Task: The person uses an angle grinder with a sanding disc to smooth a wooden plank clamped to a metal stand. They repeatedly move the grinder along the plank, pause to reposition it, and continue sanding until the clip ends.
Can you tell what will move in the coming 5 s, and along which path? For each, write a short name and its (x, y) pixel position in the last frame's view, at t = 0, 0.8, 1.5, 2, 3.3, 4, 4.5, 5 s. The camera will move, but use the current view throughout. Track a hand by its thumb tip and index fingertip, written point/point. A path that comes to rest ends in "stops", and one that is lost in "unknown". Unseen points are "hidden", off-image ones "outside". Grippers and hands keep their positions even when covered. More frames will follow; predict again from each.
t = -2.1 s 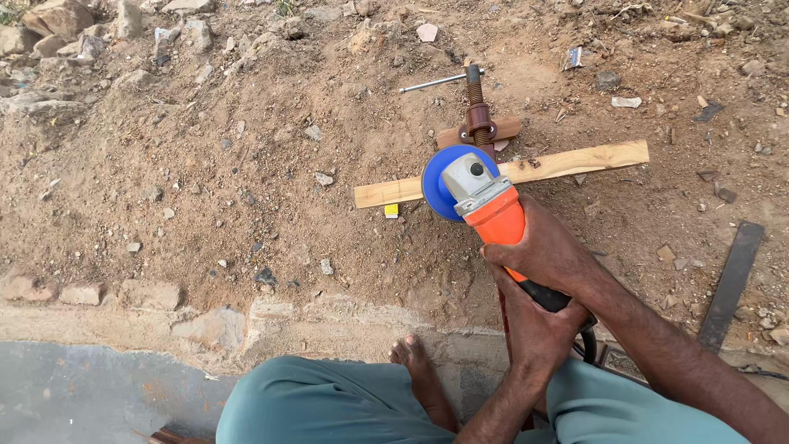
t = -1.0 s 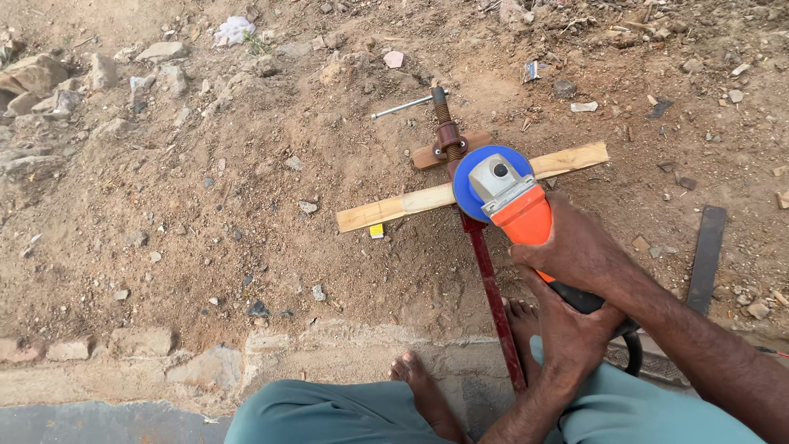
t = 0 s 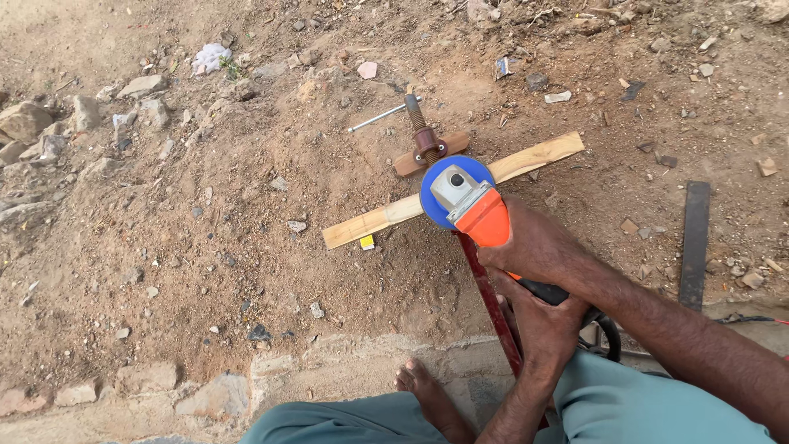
orange angle grinder with blue sanding disc: (481, 215) (542, 194) (451, 229) (475, 218) (578, 182) (427, 261) (438, 276) (478, 258)
left hand: (595, 281)/(499, 254) (668, 272)/(573, 242) (551, 290)/(462, 271) (582, 281)/(498, 253) (713, 265)/(598, 226) (520, 326)/(432, 297) (519, 348)/(450, 299) (559, 348)/(478, 283)
right hand: (481, 259)/(497, 210) (538, 243)/(563, 198) (447, 270)/(454, 224) (472, 262)/(491, 212) (577, 231)/(604, 184) (425, 302)/(435, 261) (439, 311)/(447, 282) (473, 296)/(485, 271)

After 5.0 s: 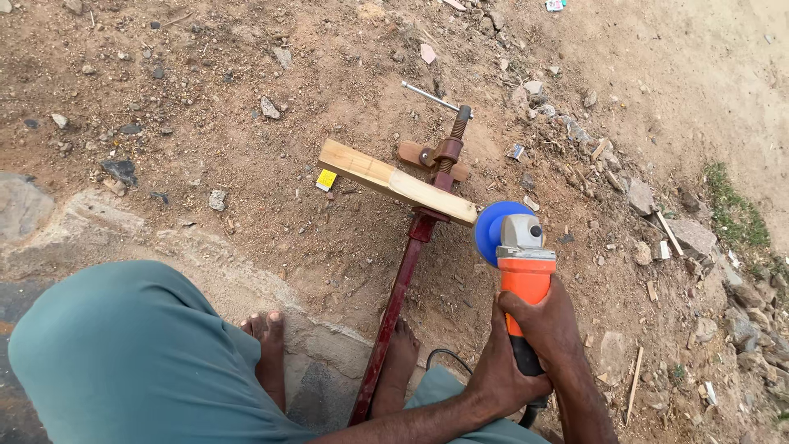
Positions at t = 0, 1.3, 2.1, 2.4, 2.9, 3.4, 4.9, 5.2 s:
orange angle grinder with blue sanding disc: (526, 273) (575, 275) (569, 255) (571, 263) (609, 282) (639, 299) (607, 303) (626, 305)
left hand: (560, 379)/(499, 290) (611, 382)/(566, 318) (592, 358)/(538, 295) (595, 365)/(542, 303) (638, 388)/(582, 321) (667, 403)/(607, 331) (643, 401)/(578, 322) (638, 396)/(589, 312)
right hand: (502, 298)/(512, 286) (560, 301)/(583, 282) (572, 289)/(582, 265) (570, 293)/(586, 272) (600, 309)/(615, 291) (633, 323)/(644, 301) (590, 324)/(600, 307) (608, 317)/(617, 301)

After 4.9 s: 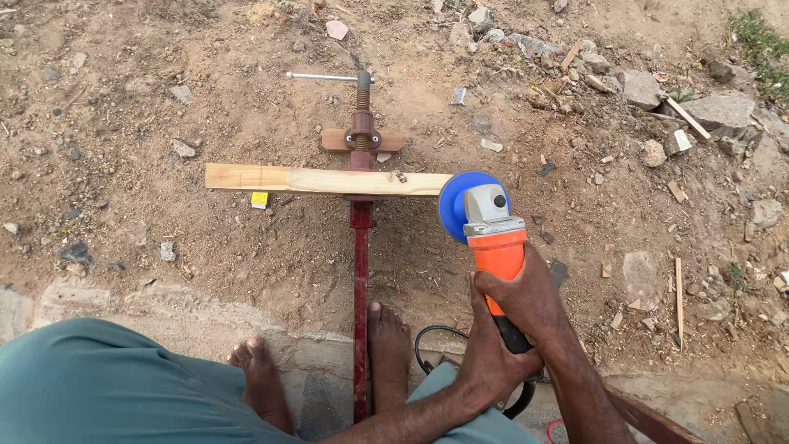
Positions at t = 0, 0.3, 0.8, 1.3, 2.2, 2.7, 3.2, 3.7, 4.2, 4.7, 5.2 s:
orange angle grinder with blue sanding disc: (498, 248) (516, 244) (464, 237) (520, 233) (492, 231) (556, 229) (581, 229) (491, 233) (527, 236) (538, 237) (495, 237)
left hand: (552, 353)/(476, 278) (549, 348)/(482, 264) (520, 331)/(461, 276) (568, 323)/(509, 261) (561, 325)/(510, 277) (607, 314)/(546, 258) (608, 319)/(546, 248) (551, 324)/(501, 278) (555, 322)/(497, 255) (554, 329)/(505, 260) (543, 321)/(477, 266)
right hand: (480, 278)/(498, 253) (489, 266)/(508, 242) (449, 263)/(475, 237) (499, 256)/(509, 242) (491, 260)/(505, 231) (539, 253)/(549, 233) (564, 245)/(561, 237) (483, 256)/(501, 231) (509, 257)/(519, 245) (519, 252)/(521, 244) (477, 259)/(491, 236)

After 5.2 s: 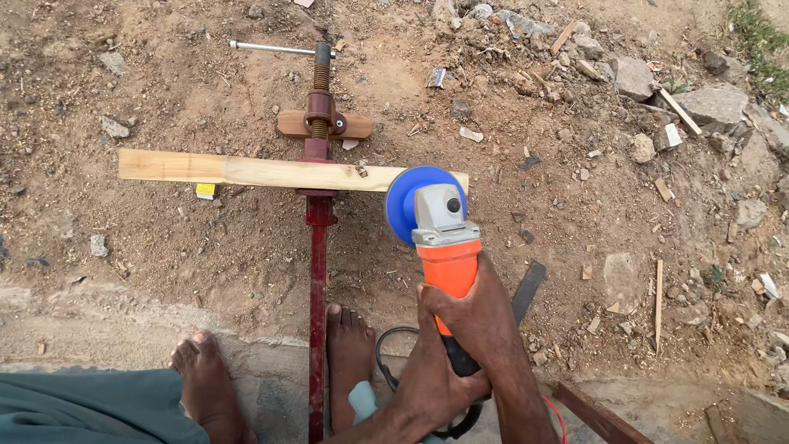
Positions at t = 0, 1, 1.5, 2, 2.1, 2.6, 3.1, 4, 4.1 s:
orange angle grinder with blue sanding disc: (450, 259) (444, 253) (461, 250) (506, 246) (512, 245) (481, 253) (353, 246) (494, 248) (520, 246)
left hand: (501, 368)/(430, 291) (494, 368)/(428, 288) (509, 363)/(435, 274) (541, 347)/(473, 270) (538, 348)/(478, 273) (512, 367)/(450, 268) (411, 368)/(366, 295) (540, 368)/(477, 272) (554, 367)/(492, 272)
right hand: (424, 289)/(446, 257) (421, 284)/(445, 251) (434, 279)/(458, 247) (487, 270)/(492, 253) (495, 269)/(497, 254) (452, 280)/(472, 257) (322, 279)/(363, 240) (466, 276)/(492, 252) (480, 272)/(506, 243)

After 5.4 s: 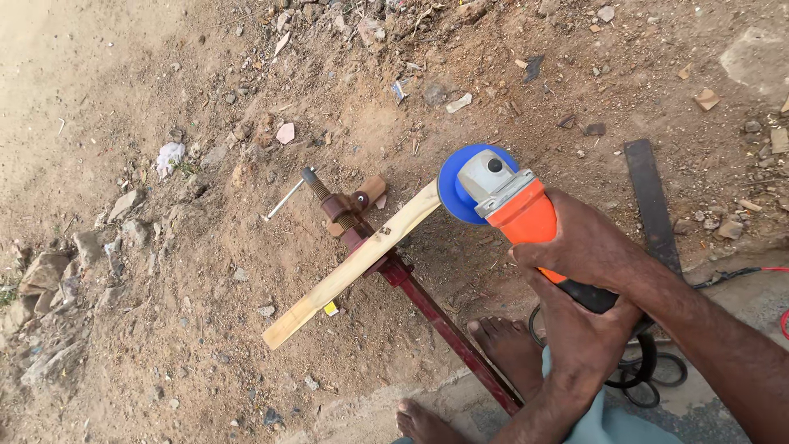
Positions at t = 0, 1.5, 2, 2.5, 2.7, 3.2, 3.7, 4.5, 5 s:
orange angle grinder with blue sanding disc: (521, 211) (440, 283) (487, 248) (498, 240) (429, 292) (480, 236) (478, 232) (484, 208) (512, 184)
left hand: (642, 285)/(562, 250) (518, 363)/(453, 304) (578, 323)/(485, 284) (586, 322)/(485, 274) (533, 342)/(468, 308) (553, 300)/(481, 269) (552, 295)/(486, 261) (564, 266)/(478, 238) (587, 257)/(505, 223)
right hand: (517, 257)/(531, 209) (436, 318)/(445, 275) (484, 286)/(489, 261) (487, 279)/(494, 244) (430, 328)/(433, 288) (469, 272)/(478, 241) (460, 268)/(467, 233) (475, 242)/(483, 222) (498, 216)/(503, 196)

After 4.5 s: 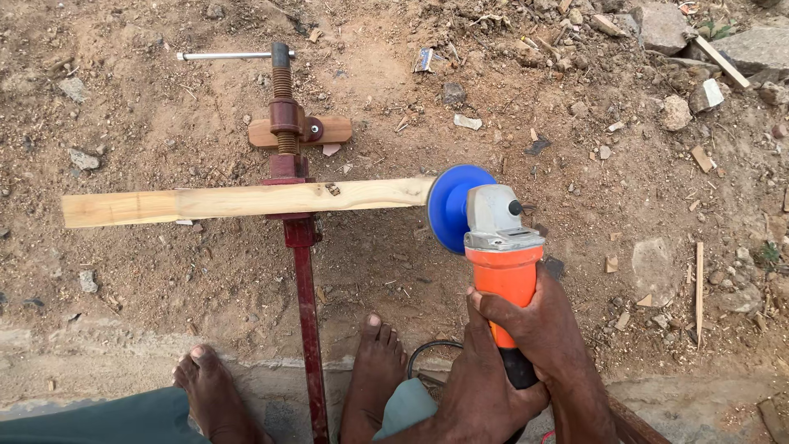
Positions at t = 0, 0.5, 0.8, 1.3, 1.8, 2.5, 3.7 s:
orange angle grinder with blue sanding disc: (504, 266) (541, 262) (409, 294) (424, 300) (487, 288) (463, 303) (518, 286)
left hand: (551, 383)/(469, 288) (563, 380)/(496, 288) (491, 421)/(452, 339) (478, 440)/(423, 333) (529, 413)/(450, 313) (502, 437)/(439, 332) (555, 412)/(481, 312)
right hand: (477, 298)/(487, 277) (515, 286)/(521, 265) (390, 334)/(420, 277) (386, 338)/(415, 297) (455, 323)/(474, 295) (428, 339)/(453, 301) (494, 318)/(504, 284)

